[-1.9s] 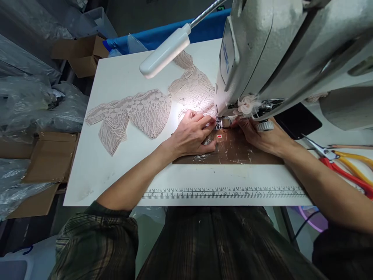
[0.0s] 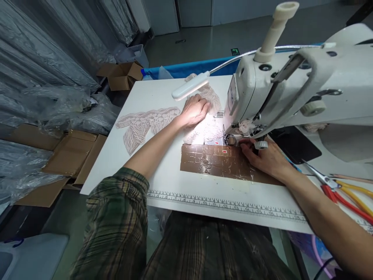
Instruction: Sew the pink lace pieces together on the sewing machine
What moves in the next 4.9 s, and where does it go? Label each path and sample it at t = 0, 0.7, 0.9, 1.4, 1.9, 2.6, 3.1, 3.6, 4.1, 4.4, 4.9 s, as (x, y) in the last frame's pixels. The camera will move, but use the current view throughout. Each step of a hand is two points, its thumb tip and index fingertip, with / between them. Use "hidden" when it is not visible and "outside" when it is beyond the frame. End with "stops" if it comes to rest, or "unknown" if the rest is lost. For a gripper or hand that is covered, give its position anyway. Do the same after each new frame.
pink lace piece: (204, 131) (208, 120) stops
pink lace piece: (152, 123) (152, 123) (152, 123) (156, 127) (213, 162) (221, 182) (227, 166) (196, 172) (201, 167) stops
pink lace piece: (207, 100) (203, 89) stops
left hand: (207, 105)/(206, 108) (191, 111)/(194, 103) (175, 120)/(176, 114) (161, 124)/(161, 131) (210, 163)/(212, 159) (200, 161)/(192, 163) (200, 147)/(198, 145) (201, 162)/(198, 143) (200, 155)/(196, 135) (201, 154)/(196, 138) (200, 162)/(197, 137)
right hand: (242, 146)/(241, 149) (240, 150)/(236, 147) (240, 152)/(236, 150) (238, 154)/(234, 146) (240, 148)/(237, 143) (246, 176)/(250, 179) (253, 154)/(258, 160) (215, 163)/(209, 161) (222, 160)/(214, 154) (221, 159)/(213, 151) (220, 159)/(212, 151)

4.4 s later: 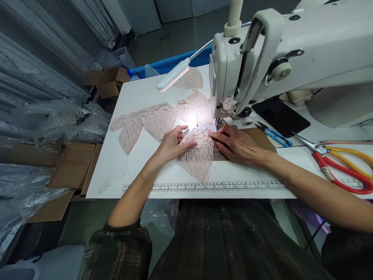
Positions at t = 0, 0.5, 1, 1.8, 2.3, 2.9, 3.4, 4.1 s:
pink lace piece: (197, 154) (197, 159) (202, 163) (208, 162) (212, 159) (214, 155) (215, 156) (212, 151)
left hand: (196, 143)/(190, 129) (196, 151)/(190, 128) (207, 161)/(204, 148) (205, 180)/(205, 180) (203, 178)/(207, 175) (202, 178)/(212, 171) (200, 174)/(209, 171) (203, 177)/(208, 172)
right hand: (216, 144)/(207, 139) (214, 145)/(207, 139) (225, 141)/(216, 132) (222, 148)/(212, 142) (225, 148)/(213, 143) (228, 149)/(215, 144) (228, 147)/(214, 141) (229, 154)/(214, 149)

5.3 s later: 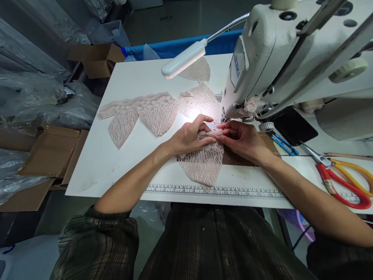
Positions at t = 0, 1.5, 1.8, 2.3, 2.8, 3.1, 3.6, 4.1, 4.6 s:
pink lace piece: (203, 159) (204, 160) (205, 160) (204, 161) (206, 161) (208, 158) (208, 153) stops
left hand: (214, 141)/(212, 126) (218, 136)/(213, 120) (217, 136)/(214, 122) (214, 138)/(215, 142) (215, 149)/(219, 139) (216, 147)/(221, 138) (218, 144)/(222, 134) stops
right hand: (213, 137)/(216, 131) (214, 133)/(219, 128) (226, 144)/(220, 139) (228, 159)/(216, 157) (237, 141)/(227, 142) (232, 154)/(220, 155) (235, 149)/(221, 145) stops

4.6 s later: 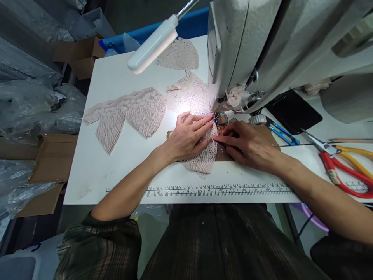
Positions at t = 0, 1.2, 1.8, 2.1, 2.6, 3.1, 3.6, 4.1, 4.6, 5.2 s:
pink lace piece: (202, 148) (203, 143) (203, 137) (198, 135) (200, 133) (198, 140) (200, 130) (201, 128) (199, 127) (197, 123)
left hand: (209, 140)/(215, 126) (213, 142)/(215, 131) (212, 136)/(215, 124) (207, 113)/(201, 104) (206, 158)/(205, 153) (209, 157)/(209, 143) (195, 144)/(211, 141) (206, 154)/(210, 155) (207, 155)/(210, 156) (209, 153)/(210, 155)
right hand: (226, 146)/(213, 142) (224, 144)/(212, 134) (223, 143)/(213, 135) (223, 144)/(212, 135) (234, 135)/(223, 131) (215, 149)/(213, 148) (212, 166)/(206, 159) (234, 138)/(224, 139) (228, 139)/(214, 133) (228, 142)/(216, 137)

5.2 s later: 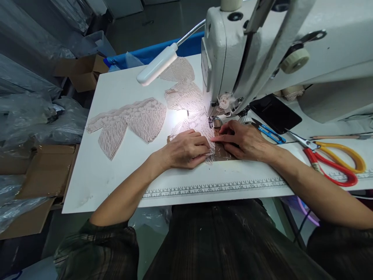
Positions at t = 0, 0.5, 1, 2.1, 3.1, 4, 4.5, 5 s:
pink lace piece: (195, 128) (195, 127) (193, 125) (194, 122) (190, 120) (188, 118) stops
left hand: (208, 154)/(209, 156) (207, 150)/(208, 150) (209, 145)/(210, 144) (209, 146)/(209, 149) (209, 153)/(207, 148) (208, 147)/(210, 138) (210, 147)/(208, 134) (210, 148)/(208, 130)
right hand: (224, 144)/(213, 140) (221, 143)/(213, 136) (225, 137)/(215, 130) (224, 142)/(212, 139) (221, 143)/(212, 137) (220, 140)/(212, 134) stops

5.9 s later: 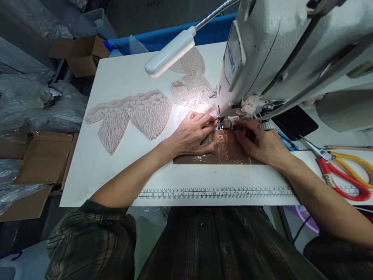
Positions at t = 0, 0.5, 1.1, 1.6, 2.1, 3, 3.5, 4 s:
pink lace piece: (192, 89) (192, 89) (192, 89) (192, 89) (197, 69) (186, 74) stops
pink lace piece: (195, 114) (195, 114) (195, 113) (199, 112) (199, 106) stops
pink lace piece: (136, 114) (136, 114) (136, 114) (136, 114) (136, 114) (138, 117) (116, 111) (2, 174)
left hand: (215, 143)/(217, 128) (213, 139)/(219, 125) (214, 139)/(219, 124) (207, 115)/(201, 108) (189, 86)/(189, 88) (153, 116)/(151, 124) (74, 101)/(91, 100) outside
right hand: (238, 133)/(233, 129) (239, 136)/(234, 127) (241, 133)/(237, 129) (237, 137)/(231, 130) (235, 141)/(229, 131) (184, 144)/(173, 132) (167, 134)/(159, 122) (164, 136)/(155, 119)

